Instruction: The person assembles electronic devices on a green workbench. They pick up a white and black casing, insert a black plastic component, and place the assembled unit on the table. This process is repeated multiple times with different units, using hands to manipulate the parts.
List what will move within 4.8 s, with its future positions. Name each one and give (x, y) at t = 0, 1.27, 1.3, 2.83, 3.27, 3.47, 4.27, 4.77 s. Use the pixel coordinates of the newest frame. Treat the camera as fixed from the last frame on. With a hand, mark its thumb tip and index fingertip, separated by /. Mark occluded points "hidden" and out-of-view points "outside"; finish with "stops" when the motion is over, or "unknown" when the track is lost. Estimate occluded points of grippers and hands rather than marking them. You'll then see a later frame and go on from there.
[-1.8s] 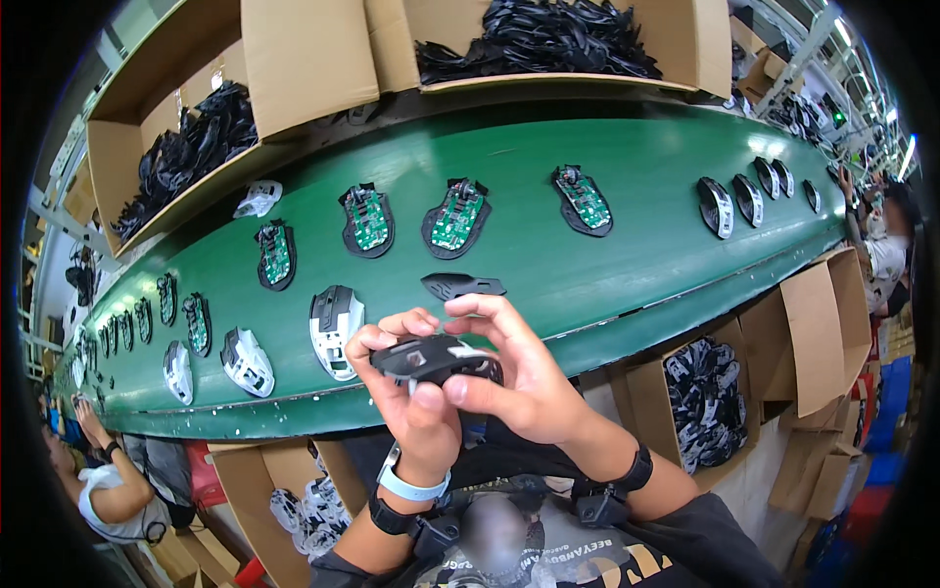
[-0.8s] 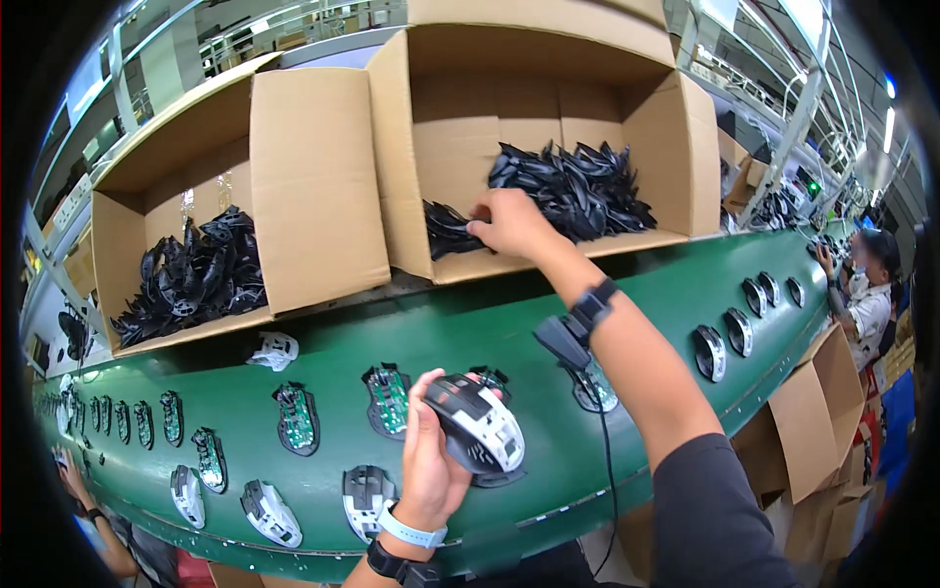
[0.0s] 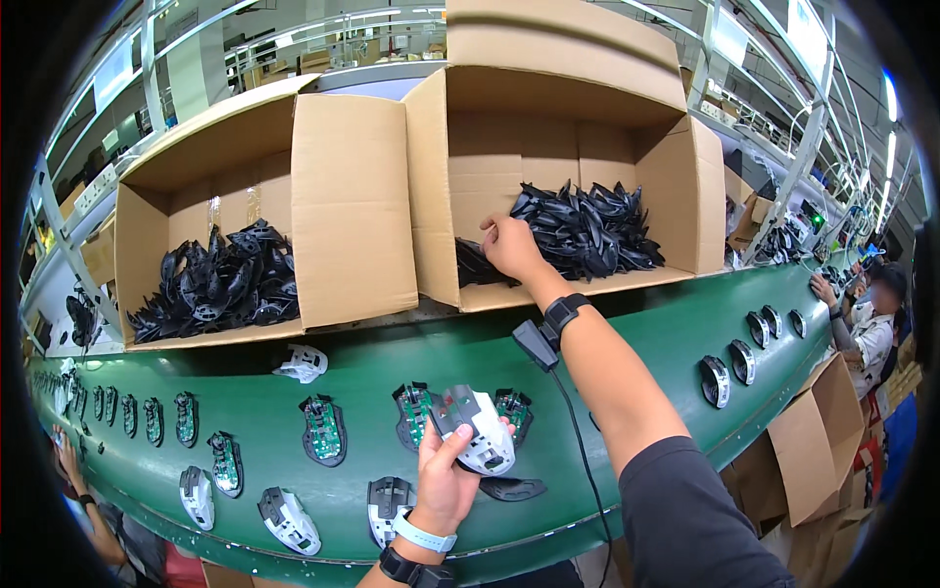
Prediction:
white and black mouse casing: (473, 429) (461, 423) (463, 422) (503, 403) (530, 425) (521, 429) (592, 459) (638, 386)
black plastic side panel: hidden (473, 468) (472, 466) (489, 445) (498, 478) (485, 478) hidden hidden
left hand: (468, 429)/(464, 400) (422, 420)/(424, 388) (424, 422)/(424, 388) (438, 452)/(440, 419) (428, 468)/(436, 428) (409, 463)/(424, 425) (532, 496)/(529, 495) (539, 501)/(543, 498)
right hand: (484, 248)/(482, 230) (508, 468)/(505, 458) (508, 472)/(505, 461) (470, 482)/(471, 420) (490, 487)/(516, 392) (485, 486)/(502, 395) (559, 459)/(581, 412) (633, 390)/(630, 365)

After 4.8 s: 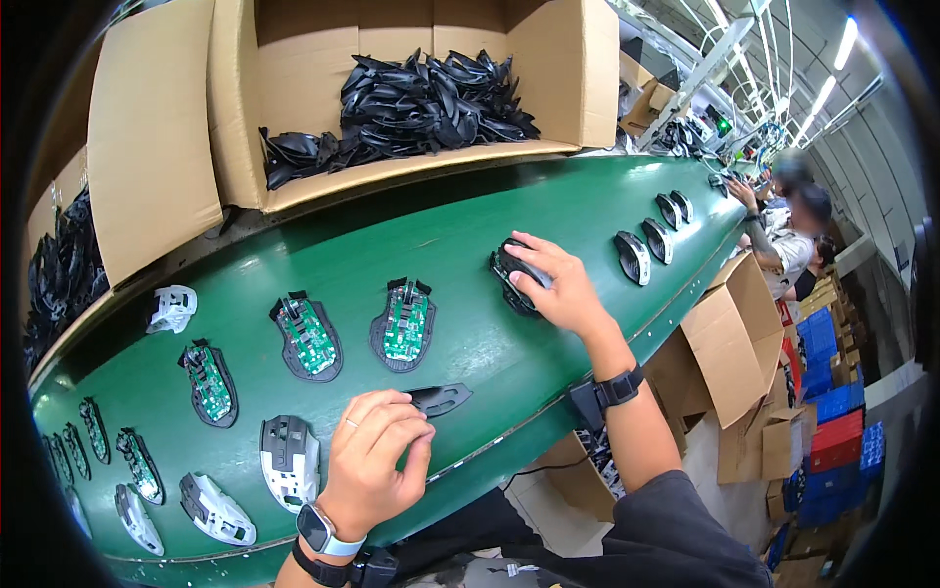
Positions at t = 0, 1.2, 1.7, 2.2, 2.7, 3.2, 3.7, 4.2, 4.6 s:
white and black mouse casing: (520, 273) (518, 275) (555, 274) stops
white and black mouse casing: (289, 462) (296, 462) (291, 472) (295, 459) (311, 451) (361, 455) (388, 481) (360, 474) (361, 482)
black slotted side panel: (436, 398) (436, 398) (400, 433) (260, 506) (299, 517) (339, 524) (363, 548) (348, 540) hidden
black plastic side panel: hidden hidden hidden hidden (276, 111) (416, 452) (426, 478) (407, 479) (406, 490)
left hand: (421, 434)/(422, 432) (327, 482)/(256, 454) (319, 490)/(249, 450) (281, 496)/(259, 481) (329, 498)/(275, 457) (371, 498)/(333, 460) (406, 532)/(346, 488) (367, 523)/(336, 498) (385, 535)/(335, 506)
right hand: (515, 279)/(509, 250) (493, 306)/(506, 263) (404, 438)/(401, 420) (303, 159)/(308, 149) (279, 130)/(288, 128) (418, 481)/(400, 446) (426, 515)/(414, 471) (406, 513)/(396, 457) (398, 524)/(394, 449)

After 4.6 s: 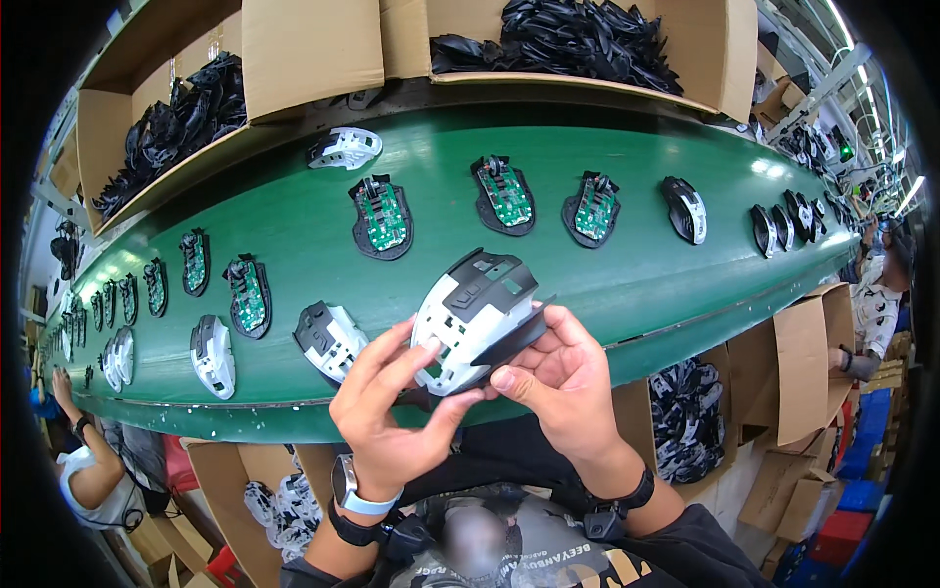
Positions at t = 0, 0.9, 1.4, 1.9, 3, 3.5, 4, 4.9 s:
white and black mouse casing: (473, 319) (428, 417) (469, 435) (451, 435) (657, 238) (615, 200) (614, 198) (623, 191)
black slotted side panel: hidden hidden hidden hidden hidden (446, 419) (441, 424) (400, 400)
black plastic side panel: (513, 344) (415, 471) (447, 492) (432, 486) hidden hidden hidden hidden
left hand: (468, 396)/(433, 342) (332, 447)/(358, 364) (376, 487)/(373, 422) (343, 470)/(371, 397) (481, 392)/(476, 392) (474, 399)/(461, 395) (469, 406)/(455, 399) (362, 405)/(366, 375)
right hand: (493, 377)/(513, 303) (432, 494)/(466, 357) (455, 507)/(514, 389) (446, 506)/(492, 380) (641, 227)/(648, 195) (610, 197)/(611, 174) (604, 199)/(608, 173) (618, 191)/(629, 157)

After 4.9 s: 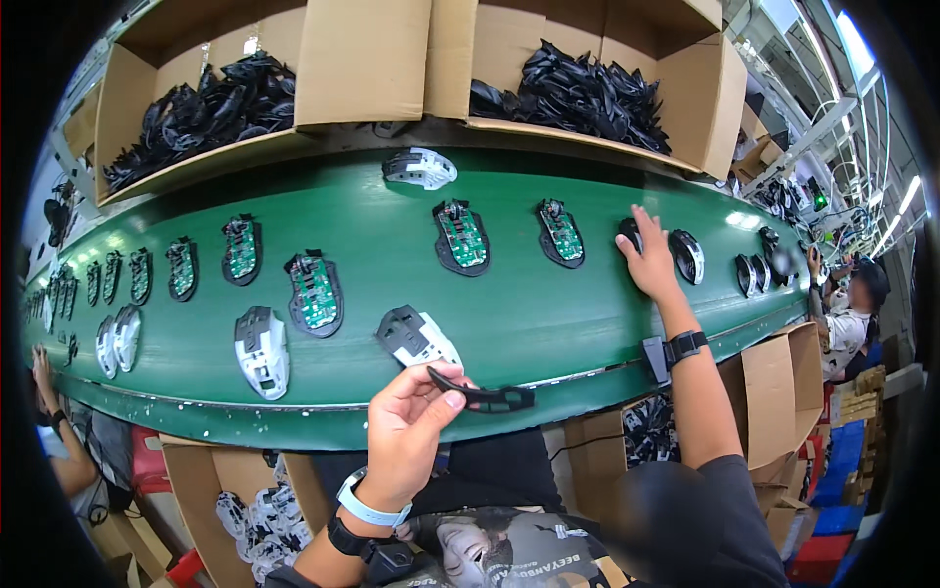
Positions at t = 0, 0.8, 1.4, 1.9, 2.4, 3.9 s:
white and black mouse casing: (632, 238) (669, 245) stops
white mouse casing: hidden hidden hidden (255, 481) (320, 501) hidden
black slotted side panel: (482, 394) (541, 390) (555, 372) (536, 387) (367, 548) (615, 314)
left hand: (458, 396)/(461, 370) (307, 445)/(302, 446) (310, 475)/(289, 456) (271, 499)/(243, 480) (323, 530)/(278, 505) (293, 449)/(291, 449)
right hand: (628, 238)/(639, 211) (533, 408)/(532, 393) (553, 387)/(549, 380) (532, 400)/(523, 383) (401, 530)/(366, 532) (598, 320)/(604, 314)

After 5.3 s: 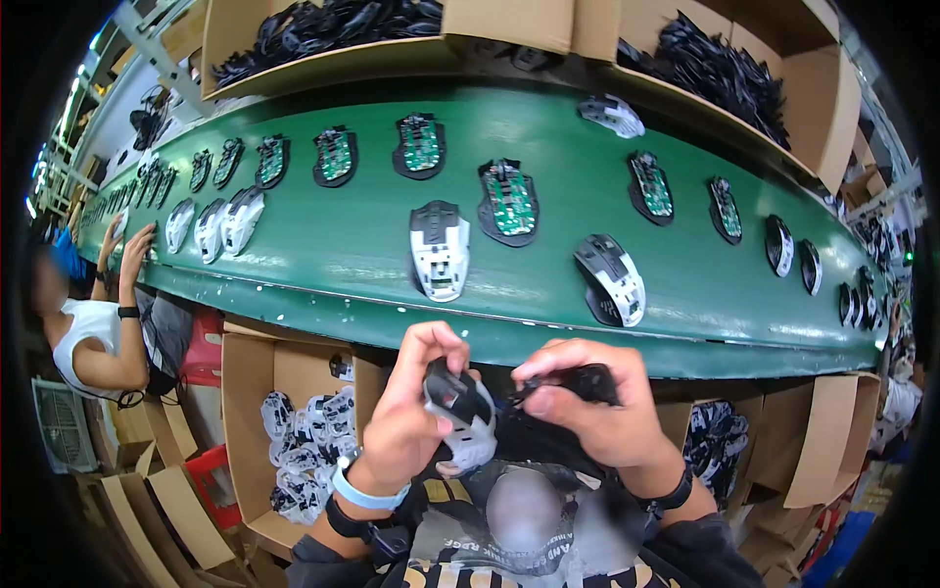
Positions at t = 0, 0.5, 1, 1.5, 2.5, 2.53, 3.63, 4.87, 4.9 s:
white and black mouse casing: (461, 415) (552, 375) (525, 385) (503, 365) (494, 324) (492, 322) (462, 340) (439, 350) (438, 347)
black slotted side panel: (573, 385) (609, 439) (603, 426) (563, 379) (532, 340) (528, 340) (498, 366) (459, 366) (453, 361)
left hand: (460, 418)/(454, 337) (561, 402)/(542, 348) (529, 408)/(521, 355) (502, 370)/(503, 339) (497, 361)/(470, 323) (495, 358)/(467, 319) (470, 360)/(459, 314) (434, 349)/(429, 318) (429, 350)/(424, 316)
right hand: (524, 404)/(515, 372) (574, 408)/(584, 374) (562, 420)/(570, 369) (549, 395)/(544, 336) (520, 360)/(558, 298) (514, 358)/(549, 301) (511, 345)/(511, 328) (464, 348)/(471, 305) (456, 356)/(465, 301)

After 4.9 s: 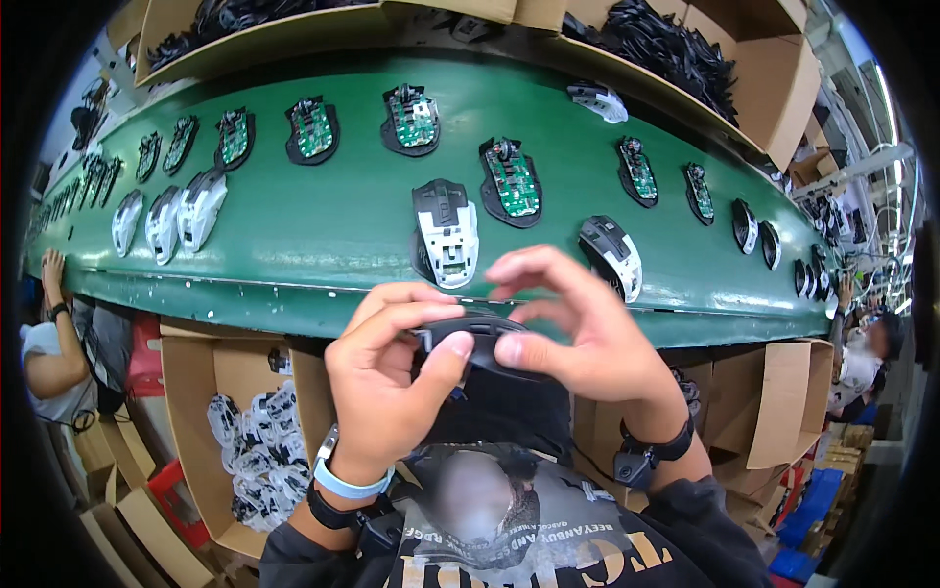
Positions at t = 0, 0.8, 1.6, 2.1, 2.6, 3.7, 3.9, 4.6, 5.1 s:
white and black mouse casing: (473, 341) (520, 308) (444, 83) (444, 103) (429, 96) (474, 55) (465, 67) (441, 79) (443, 101)
black slotted side panel: (492, 354) (511, 348) (419, 110) hidden hidden hidden hidden hidden hidden
black plastic side panel: hidden hidden hidden hidden (472, 92) (498, 82) (476, 100) (427, 115) hidden
left hand: (463, 345)/(455, 308) (483, 333)/(455, 246) (406, 54)/(435, 44) (427, 95)/(446, 75) (398, 93)/(424, 68) (431, 101)/(432, 83) (411, 91)/(415, 78) (360, 78)/(401, 74) (426, 154)/(416, 136)
right hand: (497, 349)/(492, 289) (513, 378)/(521, 282) (592, 46)/(600, 37) (638, 37)/(642, 39) (489, 109)/(482, 103) (466, 89)/(470, 76) (435, 111)/(471, 82) (406, 111)/(480, 32) (441, 94)/(486, 68)

